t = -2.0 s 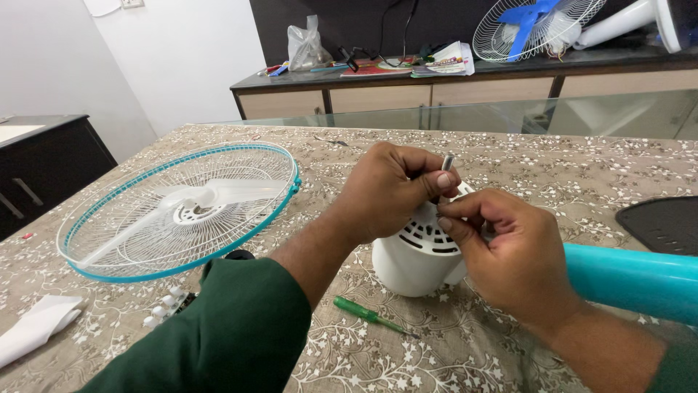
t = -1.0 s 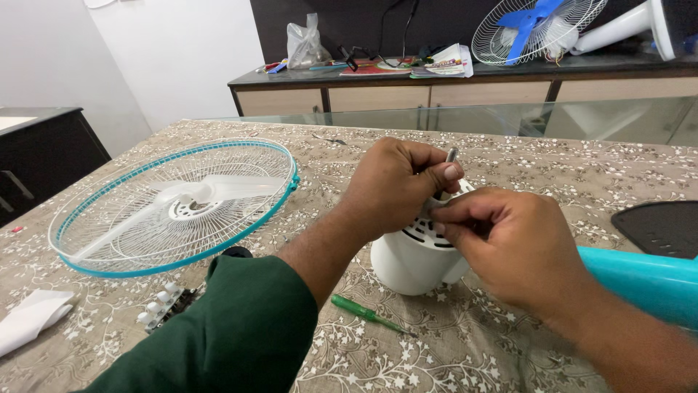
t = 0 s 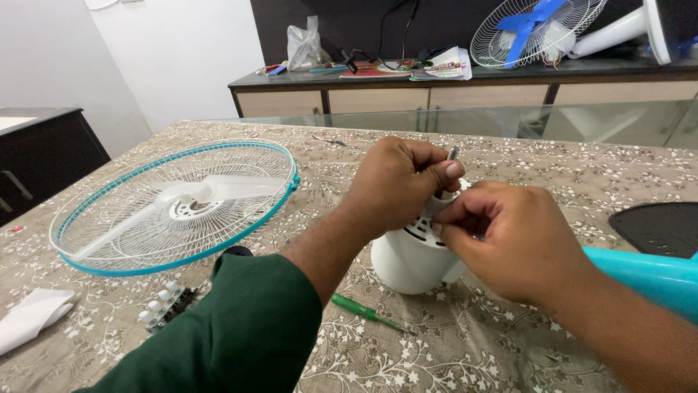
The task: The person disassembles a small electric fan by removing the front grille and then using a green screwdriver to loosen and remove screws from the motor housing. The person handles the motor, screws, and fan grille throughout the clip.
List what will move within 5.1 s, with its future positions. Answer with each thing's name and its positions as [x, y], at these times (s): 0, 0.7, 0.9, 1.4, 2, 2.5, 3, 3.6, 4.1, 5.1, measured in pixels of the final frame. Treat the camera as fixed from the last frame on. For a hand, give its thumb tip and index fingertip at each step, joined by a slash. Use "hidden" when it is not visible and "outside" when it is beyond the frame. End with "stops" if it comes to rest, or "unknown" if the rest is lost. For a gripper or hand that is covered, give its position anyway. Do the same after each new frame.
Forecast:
green screwdriver: [369, 313] [369, 313] [369, 313] [363, 311] [419, 308] [490, 172] [474, 162] [476, 169] [466, 171] [470, 162]
teal fan body with white motor: [418, 247] [420, 244] [418, 245] [432, 239] stops
right hand: [435, 232]/[442, 220] [439, 252]/[460, 216] [441, 253]/[464, 219] [376, 333]/[363, 294] [433, 332]/[405, 300] [498, 164]/[540, 125] [485, 152]/[512, 118] [483, 148]/[515, 115] [473, 158]/[501, 136] [490, 142]/[491, 109]

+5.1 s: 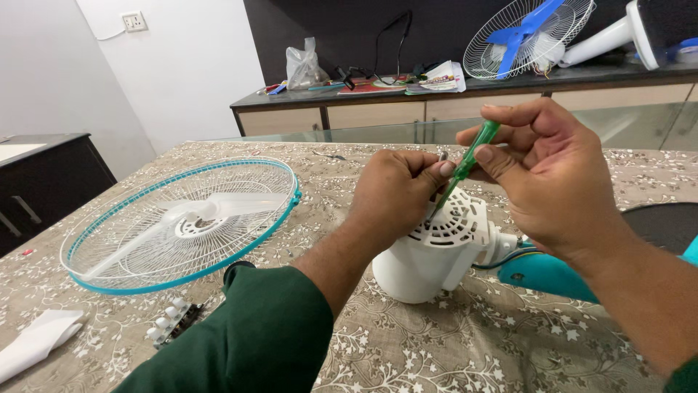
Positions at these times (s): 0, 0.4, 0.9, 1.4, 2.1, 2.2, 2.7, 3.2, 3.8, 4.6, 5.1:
green screwdriver: [462, 169] [459, 174] [465, 173] [463, 176] [454, 175] [455, 174] [455, 178] [545, 176] [503, 170] [486, 163] [472, 159]
left hand: [453, 165]/[452, 176] [454, 165]/[451, 179] [454, 164]/[453, 180] [455, 164]/[454, 180] [448, 162]/[447, 174] [448, 163]/[447, 173] [446, 164]/[443, 177] [438, 173]/[428, 152] [417, 202]/[390, 167] [447, 242]/[395, 176] [452, 242]/[398, 176]
right hand: [481, 151]/[481, 120] [468, 155]/[477, 129] [472, 145]/[485, 128] [465, 149]/[480, 129] [468, 169]/[477, 133] [465, 168]/[477, 133] [454, 161]/[481, 131] [560, 153]/[600, 126] [514, 156]/[540, 124] [490, 150]/[508, 115] [462, 152]/[484, 113]

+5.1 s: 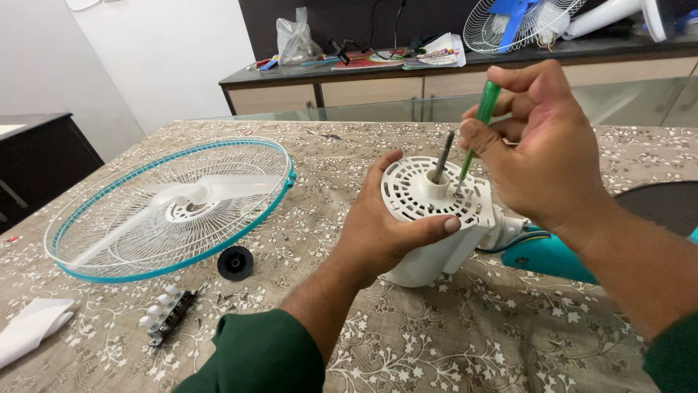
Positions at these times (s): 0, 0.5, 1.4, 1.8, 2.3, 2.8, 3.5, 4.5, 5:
green screwdriver: [476, 136] [488, 135] [486, 139] [483, 140] [478, 139] [495, 139] [487, 138] [481, 139] [489, 140]
teal fan body with white motor: [435, 222] [433, 219] [431, 234] stops
left hand: [453, 226]/[395, 156] [445, 223]/[395, 157] [449, 161]/[449, 170] [452, 155]/[456, 160] [449, 151]/[455, 153] [455, 147]/[459, 152] [453, 148]/[455, 154] [453, 149]/[455, 154] [453, 153]/[452, 162]
right hand: [465, 128]/[490, 85] [467, 138]/[511, 87] [478, 148]/[499, 76] [477, 148]/[495, 85] [484, 146]/[498, 89] [476, 126]/[517, 88] [468, 139]/[512, 88] [477, 149]/[505, 90] [472, 140]/[519, 95]

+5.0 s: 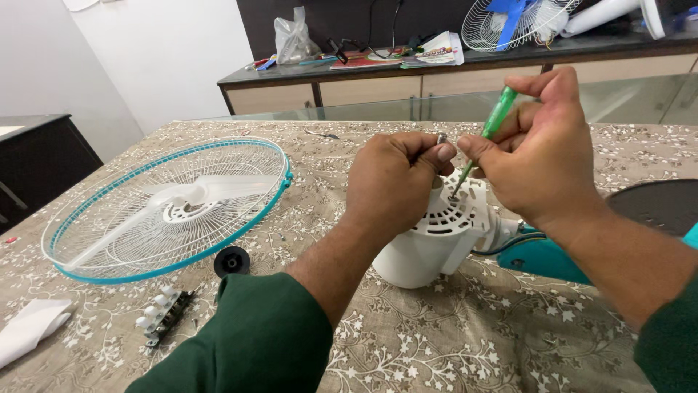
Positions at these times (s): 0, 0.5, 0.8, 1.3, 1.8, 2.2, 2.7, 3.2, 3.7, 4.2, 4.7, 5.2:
green screwdriver: [484, 138] [480, 133] [477, 133] [492, 135] [615, 142] [542, 229] [537, 218] [533, 207] [530, 197] [541, 257] [597, 255] [581, 257]
teal fan body with white motor: [430, 235] [427, 234] [428, 237] [426, 231] [434, 219] [439, 221] [432, 185] [426, 196] [425, 201] [425, 204] [413, 202] [414, 203]
left hand: [449, 151]/[448, 160] [447, 146]/[449, 152] [449, 151]/[448, 159] [445, 145]/[440, 138] [451, 278]/[360, 164] [443, 273]/[403, 179] [437, 229]/[387, 148] [401, 225]/[392, 169] [379, 239]/[386, 179] [418, 234]/[427, 254] [412, 233]/[423, 242] [414, 239]/[423, 255]
right hand: [467, 137]/[513, 92] [469, 129]/[498, 79] [460, 134]/[496, 89] [475, 120]/[523, 82] [573, 157]/[583, 144] [560, 296]/[531, 235] [520, 212]/[516, 184] [507, 198]/[505, 185] [503, 220]/[536, 201] [550, 214]/[535, 240] [610, 220]/[594, 242] [589, 229]/[576, 247]

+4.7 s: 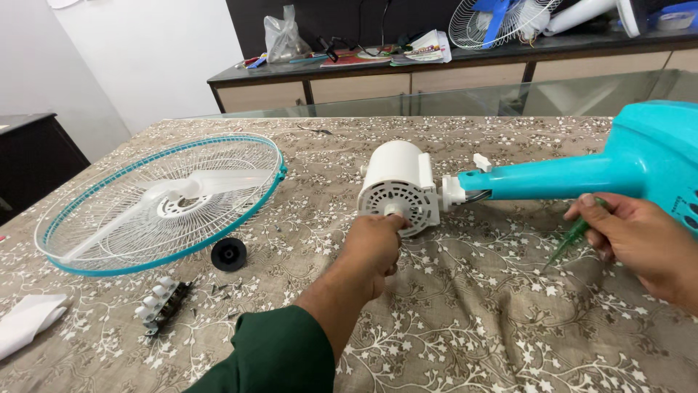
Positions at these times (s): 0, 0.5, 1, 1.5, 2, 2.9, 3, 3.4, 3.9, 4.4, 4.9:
green screwdriver: [571, 235] [557, 236] [517, 268] [522, 304] [506, 294] stops
white fan grille with teal rim and blade: [171, 202] [171, 202] [171, 202] [171, 202] [171, 202] [171, 202] [171, 202] [171, 202] [171, 202] [171, 202] [161, 192]
black switch block with white buttons: [164, 305] [164, 305] [164, 305] [164, 305] [164, 305] [164, 305] [164, 305] [164, 305] [129, 293] [175, 291] [175, 291]
left hand: [400, 217]/[410, 226] [401, 222]/[410, 238] [430, 275]/[414, 282] [484, 339]/[466, 319] [428, 313]/[419, 296] [226, 319]/[218, 307] [220, 319]/[209, 307] [155, 330]/[132, 314] [126, 311]/[112, 316] [107, 253]/[92, 280] [106, 234]/[116, 241]
right hand: [584, 202]/[570, 223] [564, 210]/[553, 228] [549, 292]/[535, 286] [516, 324]/[526, 318] [478, 299]/[488, 294] [305, 290]/[310, 275] [307, 292]/[310, 276] [287, 302]/[295, 282] [227, 350]/[224, 294] [231, 333]/[237, 294] [231, 322]/[246, 296]

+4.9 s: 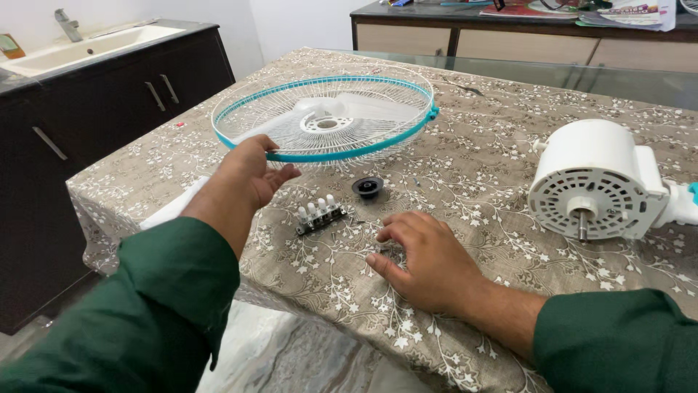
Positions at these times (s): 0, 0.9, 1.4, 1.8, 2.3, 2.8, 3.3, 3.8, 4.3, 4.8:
teal fan body with white motor: [595, 180] [595, 180] [595, 180] [595, 180] [595, 180] [595, 180] [595, 180] [595, 180] [595, 180] [615, 171]
white fan grille with teal rim and blade: [324, 118] [299, 73] [329, 116] [340, 117] [500, 108] stops
left hand: [272, 145]/[273, 154] [235, 99]/[240, 118] [284, 153]/[283, 170] [329, 121]/[279, 119] [654, 164]/[665, 137] outside [676, 253]/[682, 244] [549, 193]/[545, 184] [540, 233]/[562, 203] [584, 211]/[596, 208]
right hand: [373, 260]/[385, 240] [380, 242]/[398, 245] [470, 293]/[483, 291] [694, 317]/outside outside outside outside unknown

